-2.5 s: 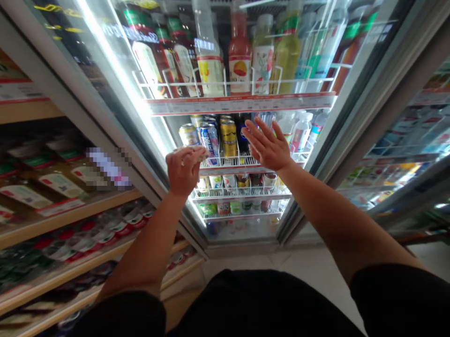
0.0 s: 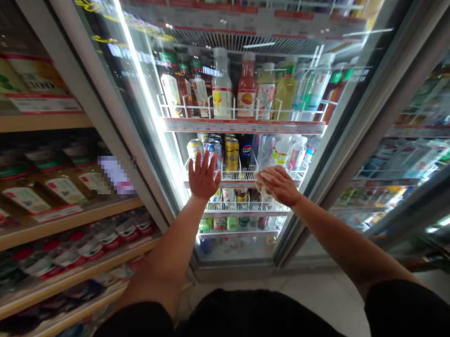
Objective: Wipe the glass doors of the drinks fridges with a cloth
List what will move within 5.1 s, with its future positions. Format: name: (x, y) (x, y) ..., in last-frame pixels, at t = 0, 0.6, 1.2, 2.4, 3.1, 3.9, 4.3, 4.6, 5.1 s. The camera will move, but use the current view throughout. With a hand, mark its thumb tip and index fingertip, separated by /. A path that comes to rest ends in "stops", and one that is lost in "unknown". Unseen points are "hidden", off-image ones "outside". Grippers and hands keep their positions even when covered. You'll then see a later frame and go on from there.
patterned beige cleaning cloth: (266, 185) (286, 161) (260, 142) (233, 126) (248, 95) (315, 113) (302, 151) (296, 146) (286, 176)
right hand: (265, 183)/(255, 177) (289, 169)/(283, 157) (264, 147)/(255, 131) (235, 129)/(221, 117) (259, 92)/(245, 75) (324, 113)/(318, 98) (310, 156)/(306, 143) (302, 158)/(299, 145) (289, 181)/(282, 176)

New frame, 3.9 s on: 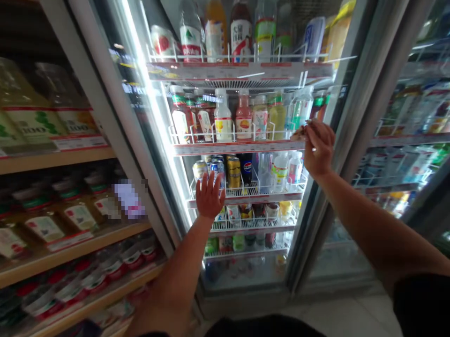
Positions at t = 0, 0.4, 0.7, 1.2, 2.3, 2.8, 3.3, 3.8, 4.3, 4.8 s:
patterned beige cleaning cloth: (304, 132) (298, 165) (292, 160) (287, 188) (264, 138) (238, 153) (227, 131) (207, 161) (214, 158) (225, 147)
left hand: (224, 189)/(219, 175) (224, 189)/(219, 175) (224, 189)/(219, 175) (224, 189)/(220, 175) (224, 190)/(220, 175) (224, 190)/(221, 175) (224, 190)/(220, 175) (226, 192)/(219, 179) (232, 177)/(224, 165) (236, 155)/(240, 148)
right hand: (311, 132)/(305, 121) (306, 168)/(300, 158) (299, 171)/(295, 160) (291, 193)/(283, 189) (270, 143)/(260, 137) (242, 149)/(233, 142) (228, 134)/(217, 126) (211, 168)/(195, 153) (264, 151)/(253, 137) (273, 151)/(262, 136)

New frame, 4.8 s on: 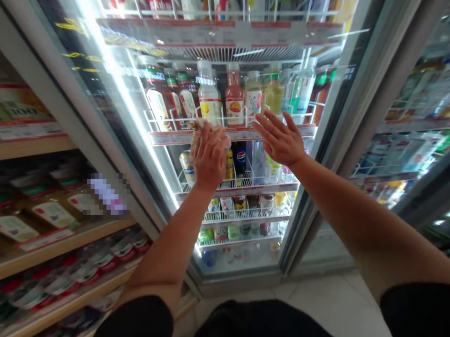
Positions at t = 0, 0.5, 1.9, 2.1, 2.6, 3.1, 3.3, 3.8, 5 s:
patterned beige cleaning cloth: (209, 136) (225, 113) (186, 119) (185, 139) (196, 165) (178, 178) (176, 181) (198, 203) (247, 155)
left hand: (222, 145)/(227, 137) (241, 119)/(247, 100) (202, 133)/(206, 118) (196, 143)/(199, 131) (195, 162)/(197, 155) (183, 179)/(191, 174) (183, 187)/(189, 179) (196, 199)/(206, 195) (232, 173)/(237, 158)

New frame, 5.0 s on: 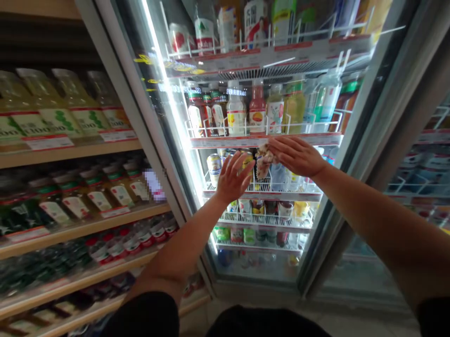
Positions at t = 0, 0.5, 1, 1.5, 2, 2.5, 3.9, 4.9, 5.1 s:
patterned beige cleaning cloth: (264, 159) (254, 190) (275, 187) (297, 206) (298, 194) (285, 179) (221, 155) (265, 204) (272, 206)
left hand: (250, 174)/(254, 161) (232, 174)/(231, 159) (232, 174)/(232, 159) (232, 175)/(231, 158) (232, 174)/(231, 158) (232, 177)/(231, 161) (232, 180)/(225, 167) (256, 221)/(268, 213) (262, 216)/(276, 212)
right hand: (278, 160)/(268, 151) (262, 198)/(249, 192) (282, 193)/(271, 186) (305, 207)/(294, 200) (307, 194)/(299, 185) (293, 180)/(286, 170) (233, 163)/(220, 151) (274, 214)/(267, 213) (277, 215)/(274, 212)

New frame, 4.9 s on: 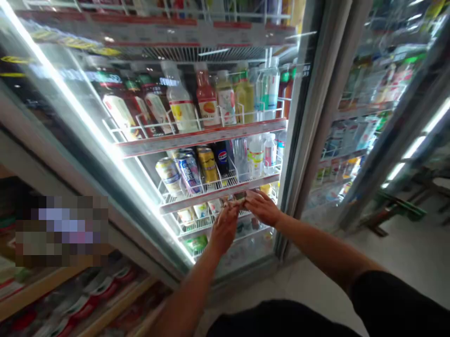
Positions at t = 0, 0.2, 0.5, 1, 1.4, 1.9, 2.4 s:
patterned beige cleaning cloth: (238, 200) (245, 199) (307, 166) (355, 107) (374, 84) (395, 64) (376, 57)
left hand: (233, 220)/(243, 207) (238, 213)/(250, 204) (296, 182)/(304, 165) (361, 131)/(381, 107) (337, 130)/(344, 110) (347, 114)/(351, 92) (348, 115)/(345, 94)
right hand: (249, 207)/(242, 208) (251, 207)/(248, 205) (302, 174)/(306, 156) (360, 117)/(358, 102) (371, 102)/(368, 87) (384, 81)/(387, 63) (364, 71)/(375, 42)

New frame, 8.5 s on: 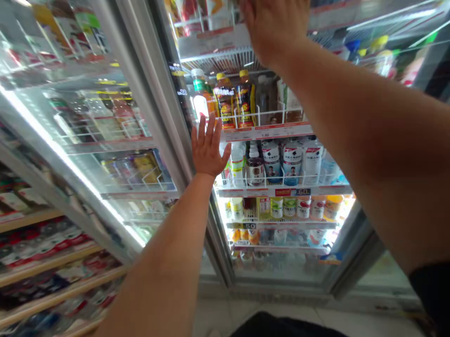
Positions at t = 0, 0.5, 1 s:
patterned beige cleaning cloth: (246, 9) (241, 89) (251, 108)
left hand: (230, 145)/(221, 118) (232, 146)/(219, 119) (271, 135)/(282, 114)
right hand: outside (244, 105)/(226, 80) (321, 67)/(304, 46)

